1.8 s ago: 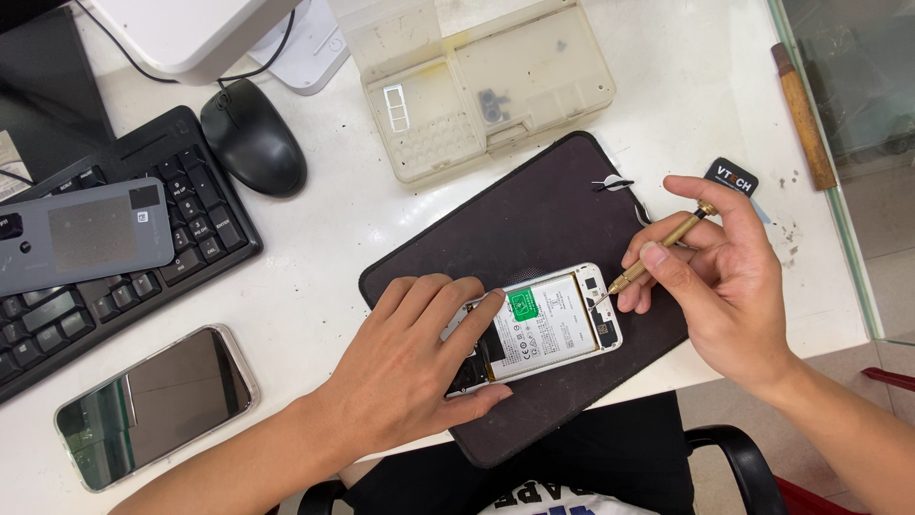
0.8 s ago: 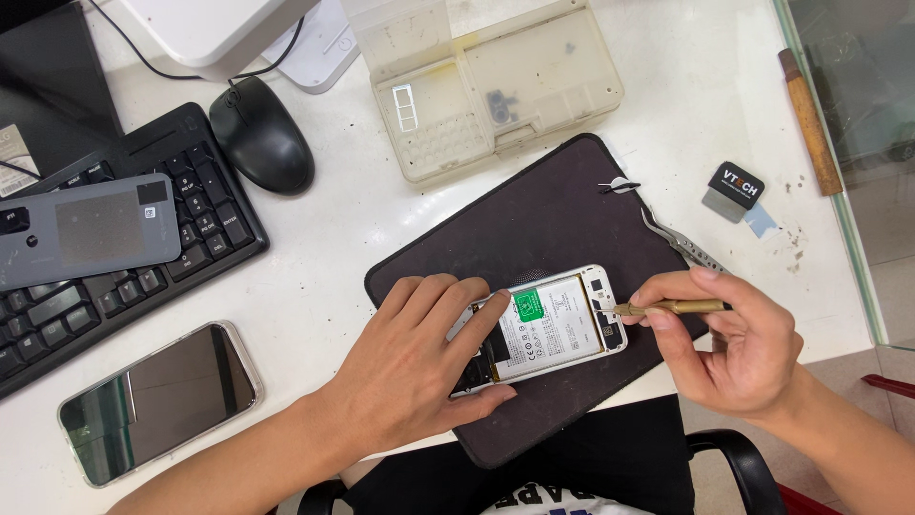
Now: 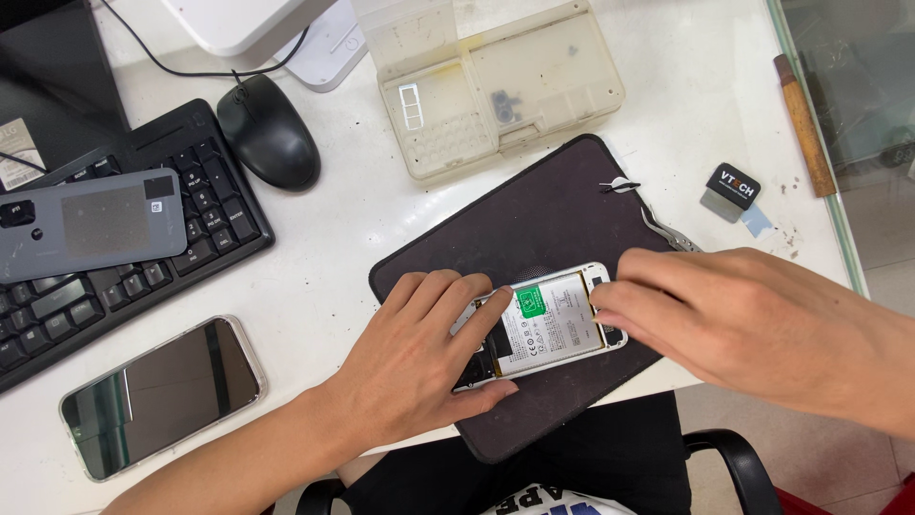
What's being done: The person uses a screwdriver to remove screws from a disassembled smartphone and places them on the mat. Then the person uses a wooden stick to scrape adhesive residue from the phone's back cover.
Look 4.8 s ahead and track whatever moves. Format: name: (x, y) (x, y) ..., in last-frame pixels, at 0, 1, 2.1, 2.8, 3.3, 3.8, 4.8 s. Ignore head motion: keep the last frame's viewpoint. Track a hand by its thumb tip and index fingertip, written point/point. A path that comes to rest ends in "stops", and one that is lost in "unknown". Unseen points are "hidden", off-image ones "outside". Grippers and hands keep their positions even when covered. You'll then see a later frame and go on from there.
opened white smartphone with exposed battery: (538, 326) (538, 326) (538, 326) (538, 326) (538, 326) (552, 276) (531, 235)
gray phone back cover: (89, 225) (89, 225) (178, 224) (250, 304) (578, 432) (604, 361) (570, 323)
wooden scraper stick: (805, 126) (805, 126) hidden (761, 116) (674, 197) (643, 264) (614, 331)
left hand: (507, 393)/(503, 294) (505, 395)/(498, 293) (238, 273)/(192, 196) (262, 379)/(192, 267) (556, 505)/(546, 416) (593, 431)/(568, 348) (523, 421)/(497, 342)
right hand: (633, 338)/(612, 300) (625, 337)/(608, 300) (693, 172)/(689, 158) (779, 170)/(782, 173) (687, 219)/(681, 185) (663, 289)/(651, 253) (597, 337)/(663, 246)

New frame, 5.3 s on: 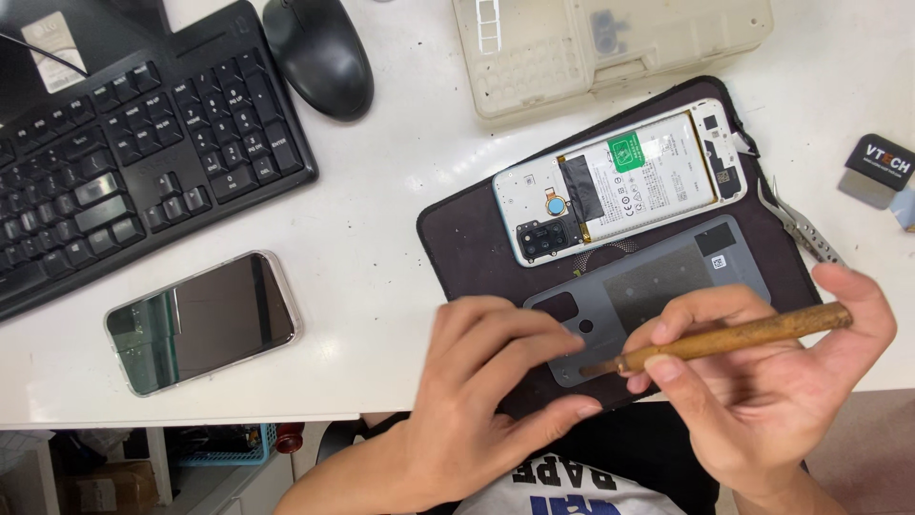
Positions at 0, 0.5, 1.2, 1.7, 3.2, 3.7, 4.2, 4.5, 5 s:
wooden scraper stick: (718, 340) (699, 309) (680, 323) (680, 308) (682, 312) (683, 316) (684, 314) (681, 314) (680, 308)
left hand: (590, 406)/(570, 341) (565, 412)/(531, 314) (566, 396)/(537, 306) (566, 399)/(536, 306) (572, 386)/(538, 304) stops
right hand: (664, 353)/(806, 272) (645, 323)/(783, 243) (626, 326)/(722, 273) (629, 323)/(742, 240) (632, 326)/(730, 247) (634, 331)/(729, 250) (636, 328)/(741, 252) (635, 326)/(738, 252) (633, 324)/(725, 250)

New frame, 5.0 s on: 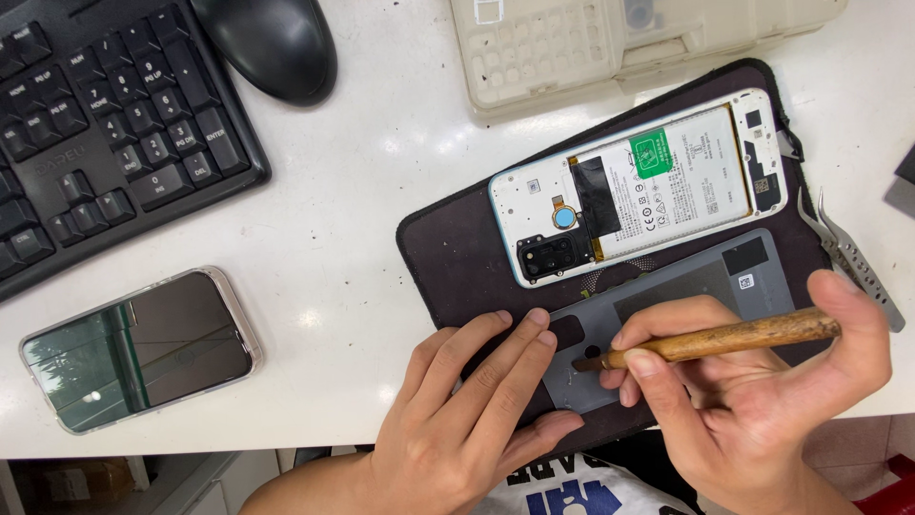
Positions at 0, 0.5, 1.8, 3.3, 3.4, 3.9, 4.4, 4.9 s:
wooden scraper stick: (708, 342) (705, 348) (708, 351) (698, 348) (696, 348) (696, 351) (688, 349) (695, 342)
right hand: (646, 349)/(775, 284) (640, 352)/(767, 292) (646, 350)/(780, 292) (638, 354)/(763, 288) (638, 355)/(749, 290) (637, 359)/(750, 297) (629, 358)/(739, 289) (643, 346)/(758, 276)

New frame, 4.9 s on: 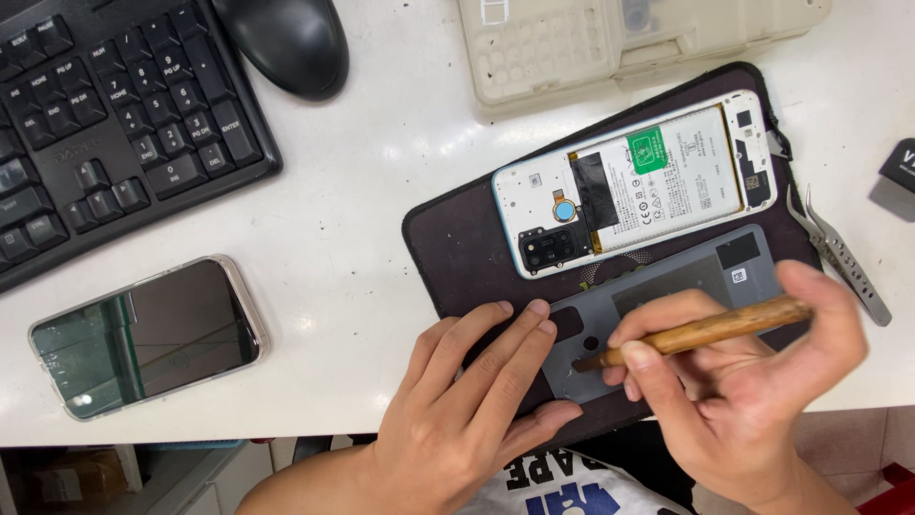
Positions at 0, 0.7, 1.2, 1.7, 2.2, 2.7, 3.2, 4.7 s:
gray phone back cover: (659, 312) (659, 312) (659, 312) (659, 312) (659, 312) (659, 312) (657, 319) (686, 324)
wooden scraper stick: (692, 335) (670, 350) (671, 336) (662, 338) (651, 339) (647, 329) (699, 311) (723, 314)
left hand: (574, 414)/(539, 324) (573, 410)/(544, 326) (572, 403)/(545, 328) (577, 406)/(545, 330) (576, 404)/(543, 330) (575, 404)/(545, 343) (586, 441)/(576, 399) (521, 425)/(505, 399)
right hand: (642, 340)/(753, 270) (618, 365)/(705, 300) (623, 354)/(709, 275) (618, 362)/(700, 270) (614, 367)/(684, 275) (614, 355)/(682, 245) (657, 324)/(786, 211) (680, 324)/(823, 210)

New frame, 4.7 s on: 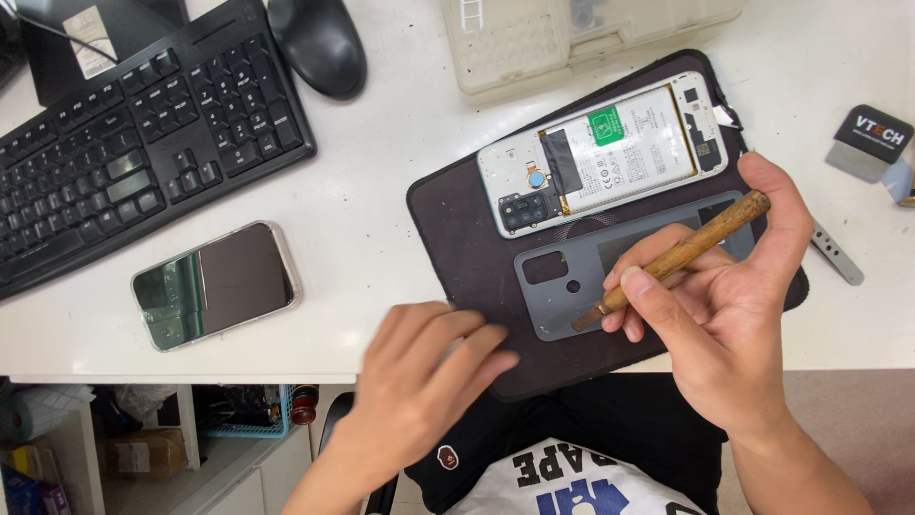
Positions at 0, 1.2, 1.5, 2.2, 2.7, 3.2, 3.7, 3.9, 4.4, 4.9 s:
wooden scraper stick: (672, 260) (659, 264) (665, 283) (677, 332) (671, 335) (670, 326) (662, 325) (662, 325) (681, 318) (689, 301)
left hand: (504, 367)/(487, 339) (488, 327)/(478, 319) (532, 355)/(537, 304) (532, 339)/(540, 304) (525, 339)/(541, 302) (534, 336)/(541, 301) (537, 338)/(544, 300) (532, 340)/(543, 300) (539, 349)/(544, 305) (531, 369)/(532, 347)
right hand: (638, 273)/(742, 162) (622, 283)/(717, 168) (610, 310)/(714, 202) (613, 337)/(718, 295) (606, 329)/(707, 306) (606, 324)/(706, 289) (598, 330)/(700, 290) (600, 332)/(697, 289) (624, 328)/(728, 271) (637, 312)/(741, 243)

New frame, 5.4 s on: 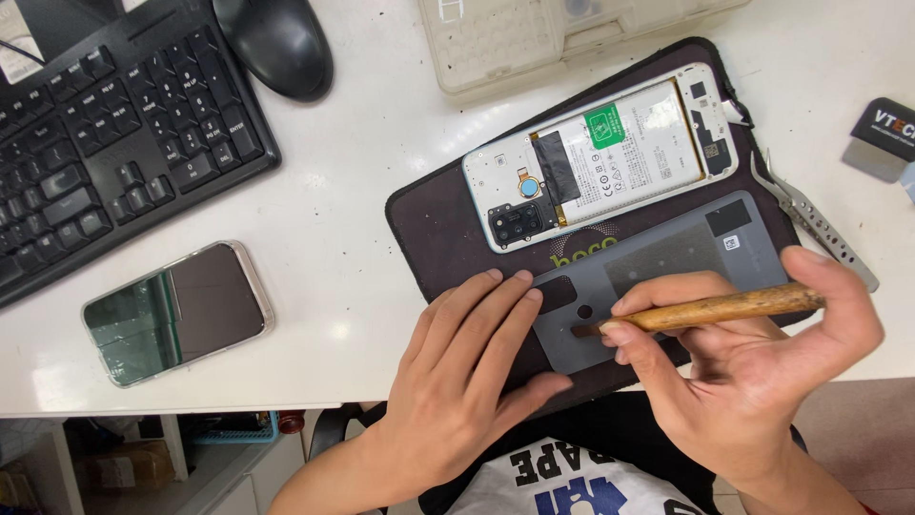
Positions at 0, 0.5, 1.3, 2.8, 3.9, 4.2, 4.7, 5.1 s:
wooden scraper stick: (698, 310) (676, 318) (682, 308) (661, 319) (670, 314) (666, 318) (668, 317) (672, 314)
right hand: (627, 323)/(747, 262) (610, 328)/(715, 270) (621, 316)/(731, 257) (604, 336)/(701, 262) (611, 326)/(712, 263) (607, 333)/(708, 268) (609, 318)/(717, 265) (610, 317)/(724, 268)

